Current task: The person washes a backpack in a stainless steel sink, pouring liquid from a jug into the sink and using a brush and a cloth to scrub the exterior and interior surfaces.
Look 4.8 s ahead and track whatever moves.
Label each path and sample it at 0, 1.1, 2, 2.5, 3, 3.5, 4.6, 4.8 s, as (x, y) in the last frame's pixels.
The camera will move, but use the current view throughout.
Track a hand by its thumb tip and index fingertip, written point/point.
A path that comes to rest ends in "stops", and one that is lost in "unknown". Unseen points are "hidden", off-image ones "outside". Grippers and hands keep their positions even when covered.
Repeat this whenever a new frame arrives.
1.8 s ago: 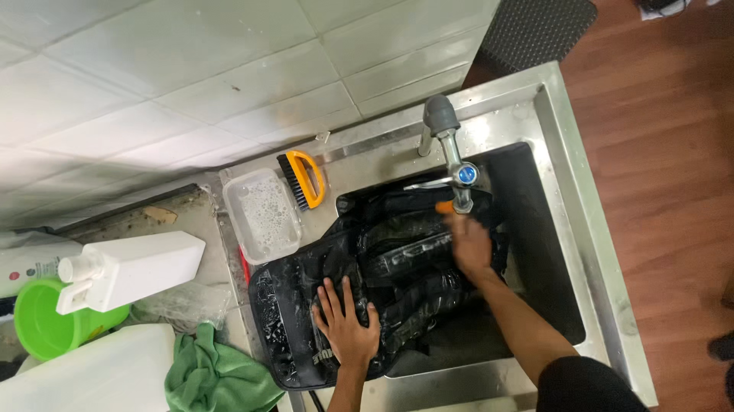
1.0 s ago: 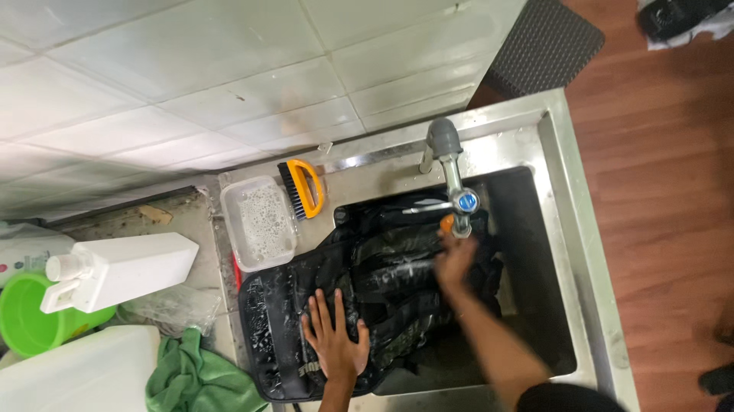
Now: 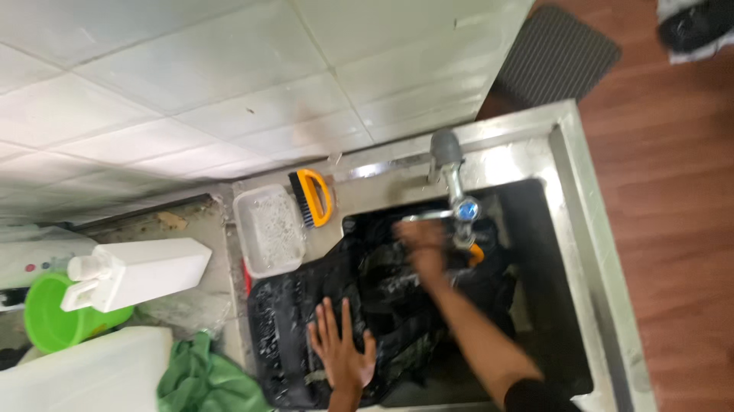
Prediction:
small wooden scrub brush: (411, 232) (371, 251) (345, 282) (368, 251) (412, 252) (419, 283) (475, 270) (471, 273)
left hand: (367, 329)/(346, 301) (370, 324)/(348, 296) (370, 326)/(350, 298) (365, 327)/(347, 297) (364, 329)/(347, 300) (363, 327)/(349, 301) (455, 249)/(424, 220) (442, 232)/(375, 208)
right hand: (415, 243)/(399, 226) (374, 255)/(366, 239) (354, 280)/(351, 265) (368, 250)/(363, 242) (426, 267)/(403, 250) (420, 294)/(406, 284) (481, 263)/(466, 266) (479, 267)/(465, 269)

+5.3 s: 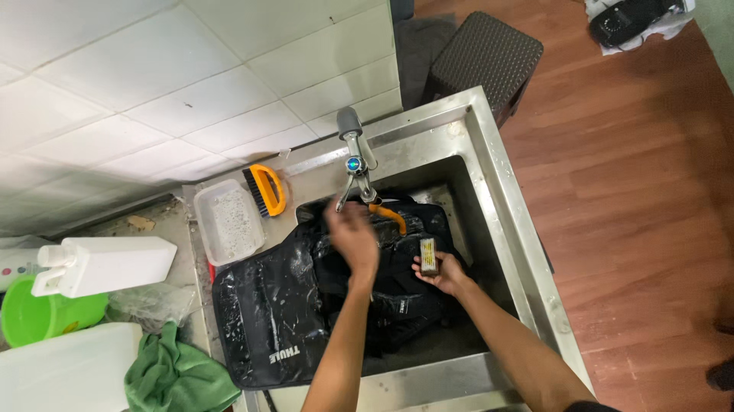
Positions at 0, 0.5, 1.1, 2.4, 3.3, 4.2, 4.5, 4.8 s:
small wooden scrub brush: (428, 255) (428, 256) (426, 251) (373, 257) (231, 203) (405, 234) (389, 243) (387, 246)
orange faucet hose: (392, 215) (395, 206) (373, 234) (389, 199) stops
left hand: (353, 215)/(339, 197) (417, 210)/(400, 200) (390, 236)/(392, 240) (326, 349)/(309, 308) (310, 382)/(304, 314) (319, 328)/(310, 312) stops
right hand: (433, 251)/(422, 252) (431, 249)/(425, 247) (429, 250)/(421, 250) (367, 254)/(387, 233) (228, 221)/(226, 189) (403, 239)/(409, 233) (390, 250)/(389, 232) (397, 247)/(393, 237)

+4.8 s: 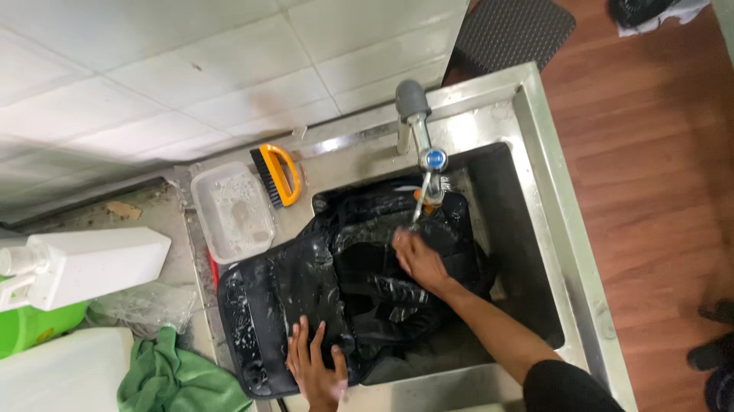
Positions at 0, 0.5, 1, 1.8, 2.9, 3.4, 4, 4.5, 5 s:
small wooden scrub brush: (401, 241) (446, 226) (399, 245) (356, 246) (429, 256) (419, 260) (412, 235) (431, 231) (401, 246)
right hand: (413, 243)/(407, 231) (433, 235)/(434, 222) (395, 249)/(399, 224) (356, 253)/(355, 226) (433, 266)/(421, 257) (424, 268)/(408, 268) (430, 250)/(412, 231) (436, 252)/(430, 229) (411, 256)/(402, 243)

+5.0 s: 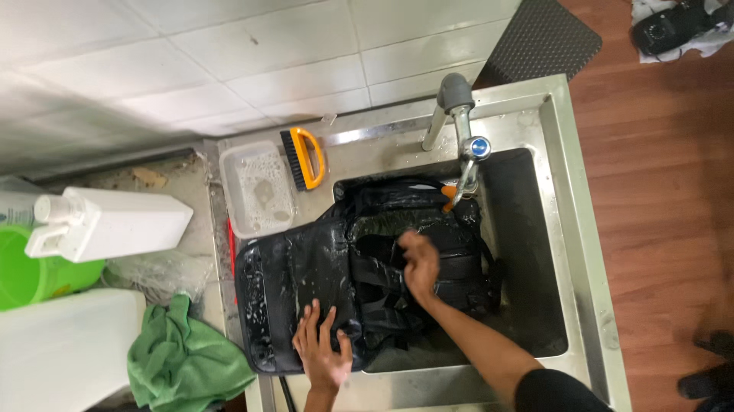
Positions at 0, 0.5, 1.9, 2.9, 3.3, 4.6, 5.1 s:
small wooden scrub brush: (409, 245) (428, 232) (437, 200) (428, 240) (421, 300) (429, 281) (416, 286)
left hand: (336, 330)/(333, 310) (337, 329)/(332, 309) (338, 330)/(336, 310) (335, 330)/(333, 311) (336, 328)/(338, 315) (403, 275)/(417, 278) (376, 278)/(402, 275)
right hand: (418, 255)/(411, 242) (423, 250)/(415, 223) (448, 218)/(442, 212) (421, 246)/(421, 234) (422, 301)/(414, 286) (443, 303)/(434, 269) (420, 301)/(408, 278)

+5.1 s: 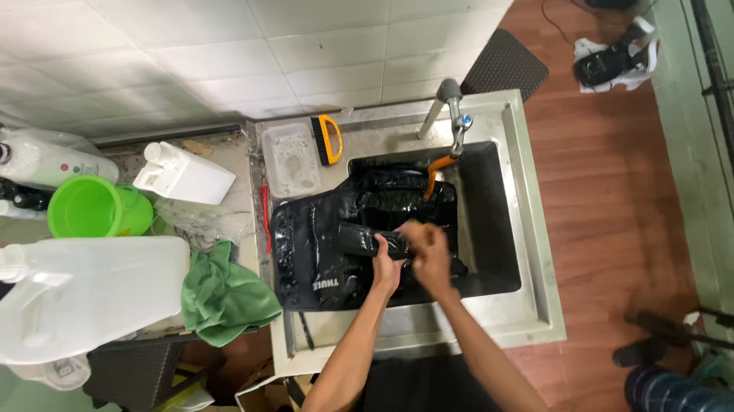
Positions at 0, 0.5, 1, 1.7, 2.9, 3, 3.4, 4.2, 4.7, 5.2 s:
small wooden scrub brush: (415, 236) (400, 244) (398, 249) (402, 254) (459, 270) (448, 266) (463, 281) (387, 245) (431, 219) (438, 211)
left hand: (383, 234)/(401, 235) (375, 227)/(397, 232) (370, 237)/(396, 238) (366, 238)/(390, 241) (377, 255)/(385, 265) (385, 258)/(390, 268) (439, 281)/(435, 286) (415, 302)/(408, 295) (417, 325)/(401, 316) (406, 273)/(388, 264)
right hand: (417, 249)/(410, 229) (426, 253)/(413, 238) (428, 259)/(417, 245) (406, 264)/(396, 254) (459, 275)/(463, 256) (450, 268)/(457, 247) (465, 284)/(456, 268) (396, 250)/(388, 241) (434, 218)/(427, 219) (443, 206)/(434, 205)

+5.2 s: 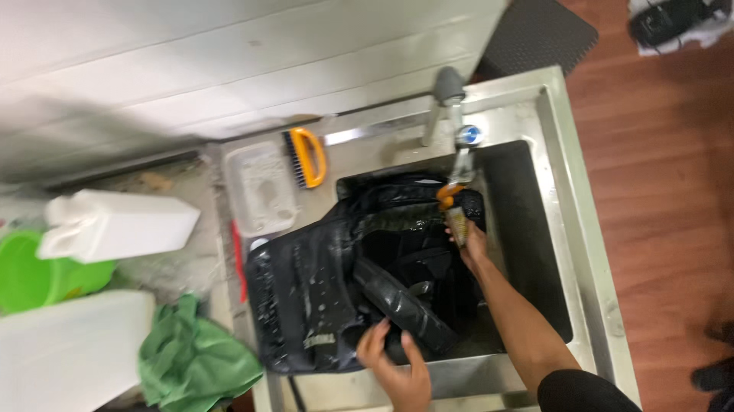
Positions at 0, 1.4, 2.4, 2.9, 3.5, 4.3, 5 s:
small wooden scrub brush: (456, 224) (464, 255) (511, 296) (497, 302) (249, 185) (267, 197) (362, 303)
black Thule backpack: (362, 277) (372, 280) (372, 280) (372, 280) (376, 284) (388, 285) (380, 290)
orange faucet hose: (446, 196) (409, 250) (453, 195) stops
chrome faucet lever: (460, 164) (460, 164) (465, 151) (446, 152) stops
left hand: (405, 332)/(381, 320) (434, 279)/(428, 274) (472, 161)/(459, 124) (428, 224)/(410, 209) (424, 314)/(424, 317) (415, 341)/(404, 337) (398, 369)/(391, 348)
right hand: (462, 218)/(451, 217) (469, 255)/(463, 252) (512, 317)/(497, 271) (486, 300)/(494, 271) (241, 200)/(247, 161) (253, 213)/(259, 169) (363, 322)/(358, 301)

